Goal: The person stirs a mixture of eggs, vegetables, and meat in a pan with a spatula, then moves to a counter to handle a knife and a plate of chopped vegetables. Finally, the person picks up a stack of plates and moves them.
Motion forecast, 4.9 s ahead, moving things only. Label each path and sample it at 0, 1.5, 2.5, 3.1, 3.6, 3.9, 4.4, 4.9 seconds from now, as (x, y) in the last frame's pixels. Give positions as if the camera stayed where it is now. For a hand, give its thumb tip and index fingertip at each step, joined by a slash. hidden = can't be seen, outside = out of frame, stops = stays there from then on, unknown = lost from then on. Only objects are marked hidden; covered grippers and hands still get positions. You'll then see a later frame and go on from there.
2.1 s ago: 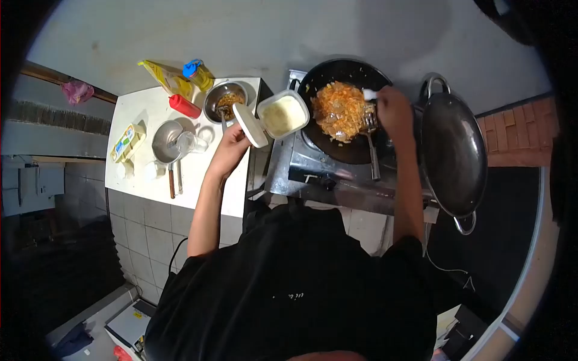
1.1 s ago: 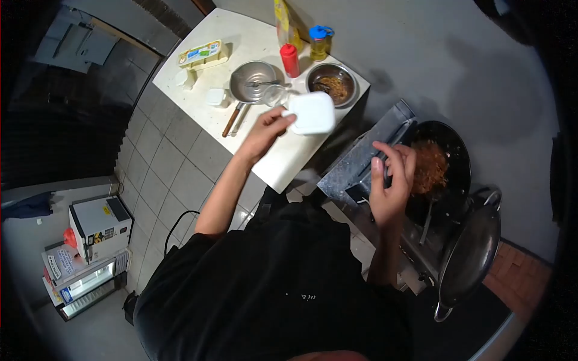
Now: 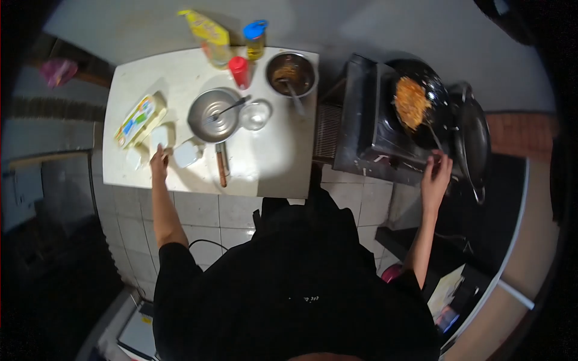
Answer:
white lidded seasoning container: (162, 137) (234, 117) stops
slotted metal spatula: (433, 134) (462, 102) (434, 111) (424, 105) (432, 100) (426, 106) (434, 108) (438, 119)
left hand: (160, 144)/(165, 149) (400, 90)/(394, 85) (398, 89)/(394, 83) (397, 88)/(394, 83) (398, 88)/(394, 83) stops
right hand: (432, 157)/(435, 153) (475, 123)/(475, 111) (450, 120)/(449, 122) (441, 113)/(438, 114) (447, 110)/(445, 112) (442, 114)/(440, 116) (445, 116)/(443, 117) (453, 127)/(452, 131)

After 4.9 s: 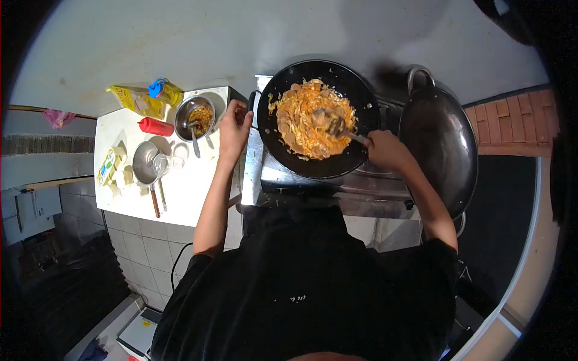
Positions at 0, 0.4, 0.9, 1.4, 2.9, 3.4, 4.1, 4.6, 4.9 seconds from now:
slotted metal spatula: (345, 133) (344, 132) (328, 130) (330, 115) (336, 117) (349, 124) (343, 116) (339, 133) (347, 102)
right hand: (368, 141)/(373, 145) (367, 136)/(372, 138) (352, 137)/(353, 140) (353, 123)/(357, 129) (359, 125)/(363, 128) (365, 131)/(369, 134) (364, 125)/(367, 131) (362, 135)/(368, 141) (367, 113)/(372, 118)

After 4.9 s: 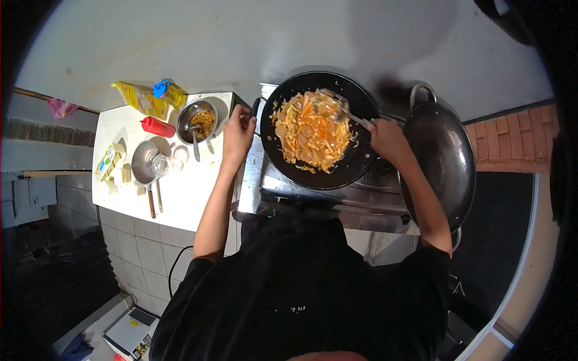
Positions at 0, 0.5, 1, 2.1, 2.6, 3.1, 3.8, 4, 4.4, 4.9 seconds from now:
slotted metal spatula: (350, 116) (350, 118) (348, 136) (328, 109) (306, 115) (307, 116) (299, 98) (310, 119) (348, 78) (322, 80)
right hand: (369, 127)/(374, 132) (365, 128)/(369, 131) (364, 144)/(370, 148) (358, 118)/(357, 111) (346, 112)/(329, 102) (341, 110)/(336, 103) (335, 102)/(328, 93) (342, 113)/(333, 103) (375, 87)/(375, 86) (348, 83)/(344, 80)

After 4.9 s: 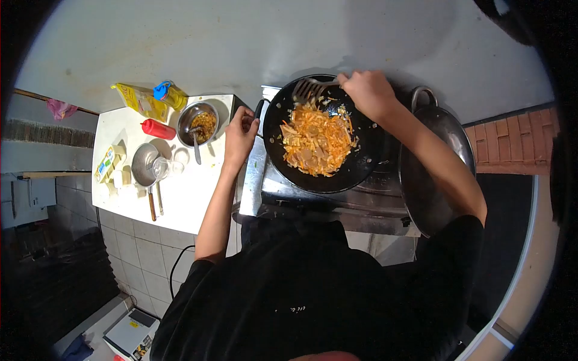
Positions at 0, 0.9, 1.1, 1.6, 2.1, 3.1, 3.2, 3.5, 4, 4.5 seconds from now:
slotted metal spatula: (325, 84) (332, 141) (336, 141) (358, 126) (343, 140) (323, 101) (322, 91) (312, 123) (330, 98) (360, 98)
right hand: (351, 87)/(348, 85) (352, 149)/(355, 146) (364, 162)/(370, 157) (387, 142)/(390, 139) (359, 140)/(366, 140) (362, 111)/(357, 101) (356, 98)/(346, 87) (346, 119)/(334, 116) (359, 103)/(357, 100) (386, 104)/(388, 101)

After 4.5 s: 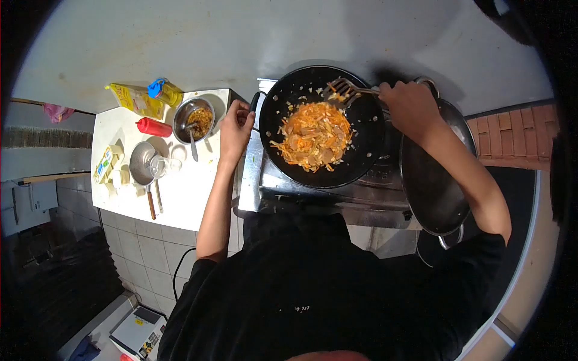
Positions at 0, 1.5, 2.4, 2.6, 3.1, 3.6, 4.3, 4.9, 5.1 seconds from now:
slotted metal spatula: (359, 90) (337, 124) (350, 110) (327, 121) (325, 83) (336, 97) (338, 133) (359, 96) (329, 116)
right hand: (386, 97)/(388, 93) (357, 128)/(361, 129) (377, 113)/(379, 111) (349, 126)/(352, 126) (355, 86)/(353, 78) (370, 97)/(370, 94) (369, 142)/(373, 136) (384, 107)/(384, 103) (355, 121)/(359, 119)

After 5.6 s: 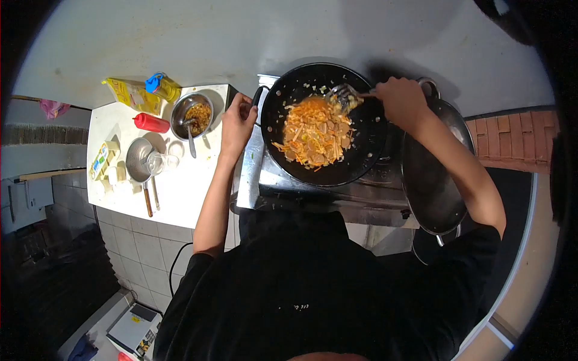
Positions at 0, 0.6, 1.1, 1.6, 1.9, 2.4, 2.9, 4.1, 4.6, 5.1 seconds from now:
slotted metal spatula: (358, 96) (334, 132) (346, 148) (340, 176) (320, 168) (317, 165) (355, 179) (331, 153) (343, 108) (315, 89)
right hand: (385, 97)/(383, 93) (347, 147)/(351, 152) (379, 179)/(375, 156) (360, 215)/(355, 188) (342, 219)/(347, 187) (334, 216)/(338, 184) (371, 218)/(370, 191) (344, 192)/(345, 169) (362, 111)/(362, 107) (346, 90)/(340, 83)

